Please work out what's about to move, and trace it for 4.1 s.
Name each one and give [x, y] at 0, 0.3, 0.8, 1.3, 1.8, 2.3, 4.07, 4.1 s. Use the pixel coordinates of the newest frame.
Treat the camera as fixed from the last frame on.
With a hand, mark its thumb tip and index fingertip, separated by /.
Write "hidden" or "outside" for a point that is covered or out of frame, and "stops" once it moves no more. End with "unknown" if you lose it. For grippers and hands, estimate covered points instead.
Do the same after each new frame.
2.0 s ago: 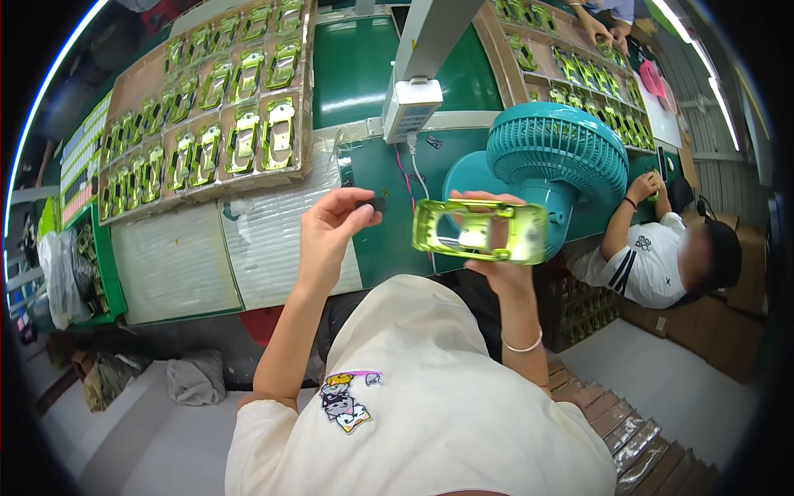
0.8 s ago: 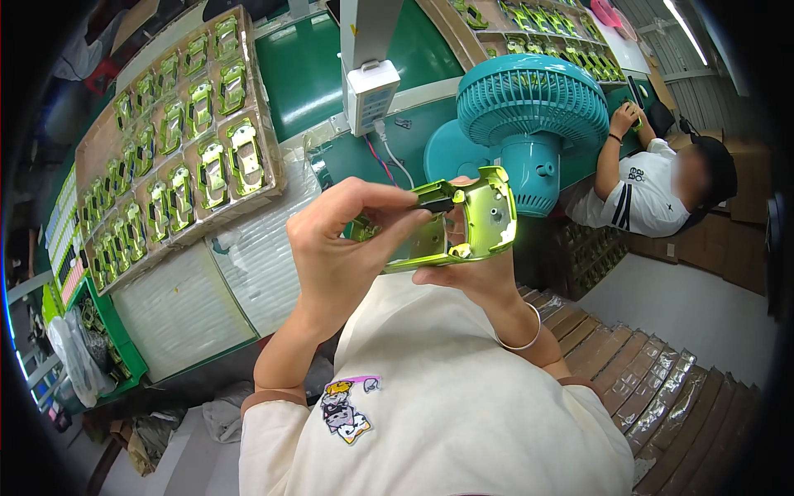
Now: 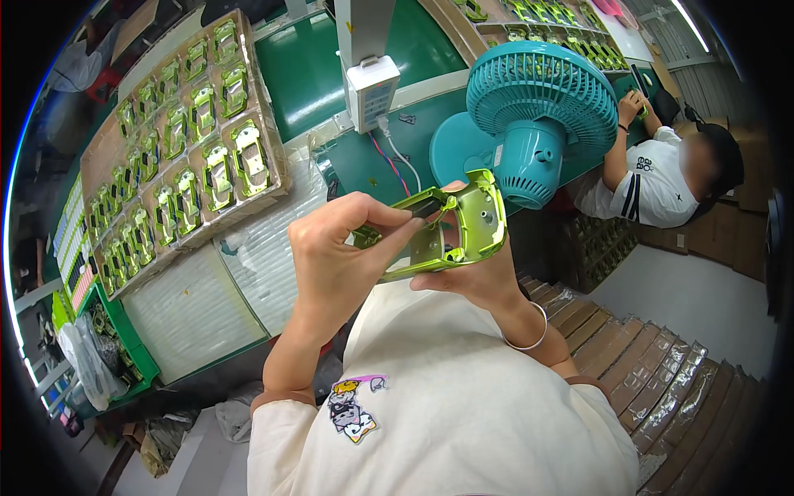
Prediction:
green toy car body shell: [434, 229] [434, 242] [426, 259] [367, 251] [361, 259] [367, 252] [392, 309] [393, 311]
left hand: [407, 222]/[398, 217] [409, 223]/[394, 211] [420, 233]/[420, 206] [374, 225]/[358, 200] [393, 215]/[351, 206] [386, 216]/[361, 200] [428, 273]/[410, 247] [429, 274]/[413, 244]
right hand: [405, 285]/[434, 196] [399, 290]/[427, 210] [409, 295]/[425, 226] [399, 272]/[416, 183] [387, 288]/[407, 196] [408, 280]/[418, 198] [419, 274]/[440, 245] [421, 275]/[443, 246]

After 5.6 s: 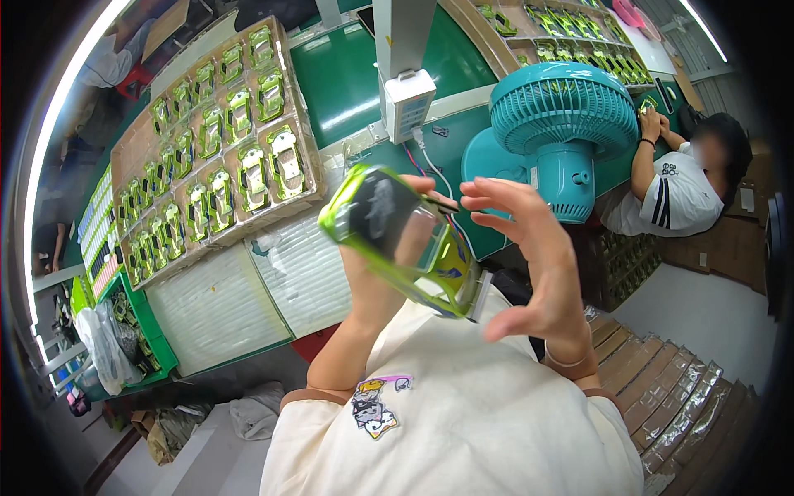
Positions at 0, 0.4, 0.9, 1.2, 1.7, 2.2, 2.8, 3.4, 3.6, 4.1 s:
green toy car body shell: [403, 242] [487, 233] [504, 271] [502, 269] [489, 257] [387, 279] [390, 301] [396, 299] [399, 298] [399, 290]
left hand: [434, 217]/[415, 179] [450, 230]/[424, 173] [463, 265]/[456, 237] [460, 249]/[457, 232] [457, 220]/[455, 205] [409, 254]/[390, 225] [416, 271]/[379, 248] [423, 250]/[385, 247] [428, 261]/[381, 246] [439, 250]/[386, 237]
right hand: [467, 328]/[484, 187] [467, 297]/[468, 174] [516, 342]/[490, 214] [476, 345]/[484, 214] [443, 289]/[471, 209] [433, 301]/[449, 226] [436, 314]/[437, 257] [440, 318]/[440, 252] [442, 320]/[461, 238] [433, 321]/[455, 231]

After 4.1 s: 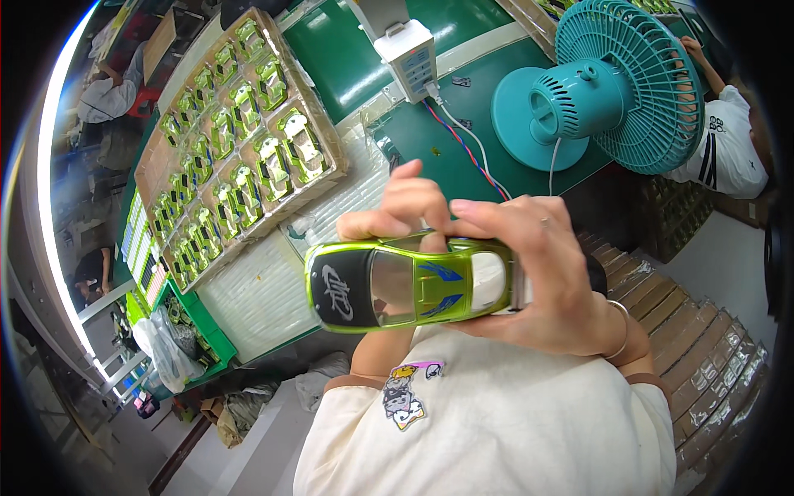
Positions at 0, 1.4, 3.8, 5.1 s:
green toy car body shell: [411, 283] [544, 205] [592, 276] [586, 288]
left hand: [455, 230]/[390, 223] [457, 124]/[457, 121] [553, 306]/[555, 225] [555, 322]/[550, 235]
right hand: [459, 308]/[462, 213] [539, 240]/[530, 178] [596, 248]/[579, 236] [564, 253]/[601, 233]

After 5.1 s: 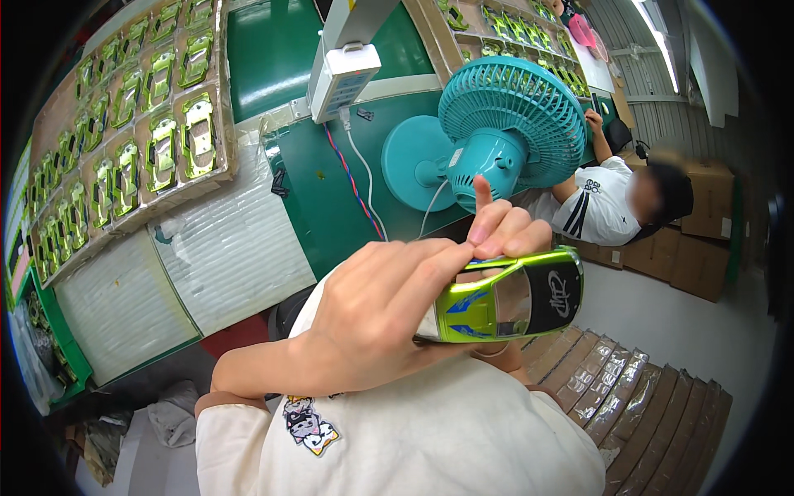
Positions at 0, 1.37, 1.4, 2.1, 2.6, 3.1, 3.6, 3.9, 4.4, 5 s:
green toy car body shell: [496, 298] [493, 316] [494, 316] [495, 315] [483, 301] [493, 307] [489, 312] [492, 308] [481, 281] [531, 242]
left hand: [459, 332]/[471, 251] [442, 289]/[456, 271] [442, 289]/[454, 272] [458, 343]/[457, 258] [446, 335]/[468, 242] [458, 337]/[474, 255] [443, 340]/[469, 269] [451, 335]/[464, 257] [446, 333]/[453, 223] [488, 296]/[505, 199]
right hand: [479, 268]/[509, 254] [453, 297]/[496, 270] [449, 297]/[492, 272] [471, 296]/[509, 272] [440, 278]/[488, 249] [472, 298]/[493, 261] [455, 291]/[490, 268] [440, 288]/[487, 255] [464, 263]/[486, 212] [514, 308]/[522, 253]

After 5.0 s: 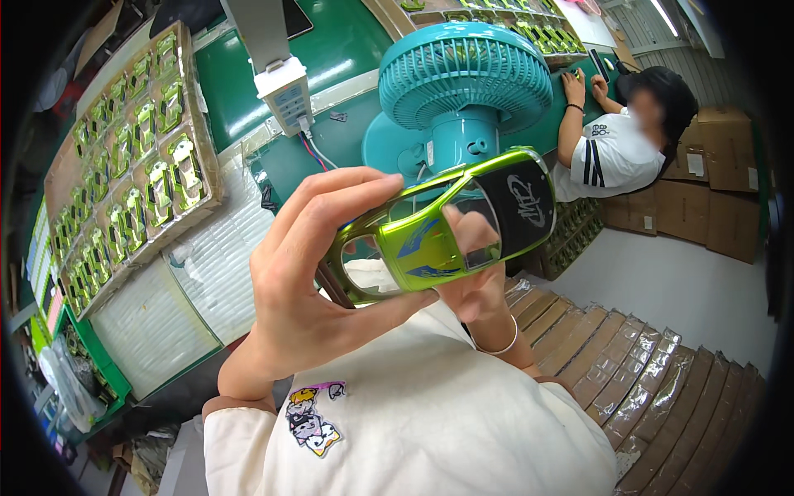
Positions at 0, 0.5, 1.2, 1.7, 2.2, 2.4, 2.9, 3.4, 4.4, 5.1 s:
green toy car body shell: [440, 227] [498, 243] [622, 132] outside outside stops
green toy car body shell: hidden hidden outside outside outside outside outside [434, 193] [291, 233] [302, 253]
small black plastic part: hidden hidden hidden hidden hidden [278, 175] [267, 198] [290, 191] [319, 193] [325, 213]
left hand: [416, 293]/[392, 183] [473, 305]/[466, 198] [533, 248]/[516, 108] [378, 148]/[332, 98] [323, 197]/[281, 165] [264, 232]/[248, 220] [268, 199]/[261, 198] [278, 210]/[273, 198] [279, 230]/[266, 218] [294, 236]/[281, 243]
right hand: [449, 304]/[449, 239] [473, 311]/[493, 284] [590, 176]/[576, 92] outside outside outside [598, 8]/outside [442, 228]/[446, 144] [293, 301]/[303, 185] [297, 310]/[314, 210]

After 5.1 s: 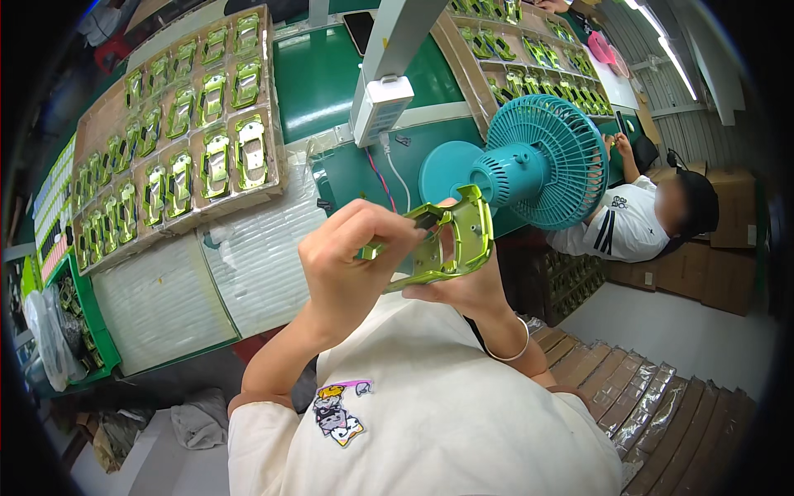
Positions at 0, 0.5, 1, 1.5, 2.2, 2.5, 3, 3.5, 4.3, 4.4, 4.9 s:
green toy car body shell: [434, 242] [399, 250] [369, 263] [357, 264] [410, 241] [430, 231] [411, 224] [404, 221] [396, 229] [392, 230] [384, 230]
small black plastic part: [426, 218] hidden hidden hidden [390, 216] [406, 208] [397, 208] [396, 205] hidden hidden hidden
left hand: [410, 230]/[403, 232] [408, 237]/[410, 203] [394, 240]/[389, 215] [377, 235]/[367, 221] [390, 227]/[377, 201] [396, 226]/[379, 207] [392, 219]/[376, 207] [392, 220]/[372, 210] [398, 220]/[383, 202] [394, 217]/[385, 201] [380, 223]/[372, 220]
right hand: [399, 296]/[428, 212] [388, 303]/[424, 214] [399, 317]/[409, 207] [381, 318]/[396, 213] [404, 292]/[395, 203] [432, 263]/[406, 193] [401, 268]/[407, 194] [389, 259]/[400, 195] [407, 237]/[392, 201] [415, 227]/[391, 203] [365, 277]/[390, 220]

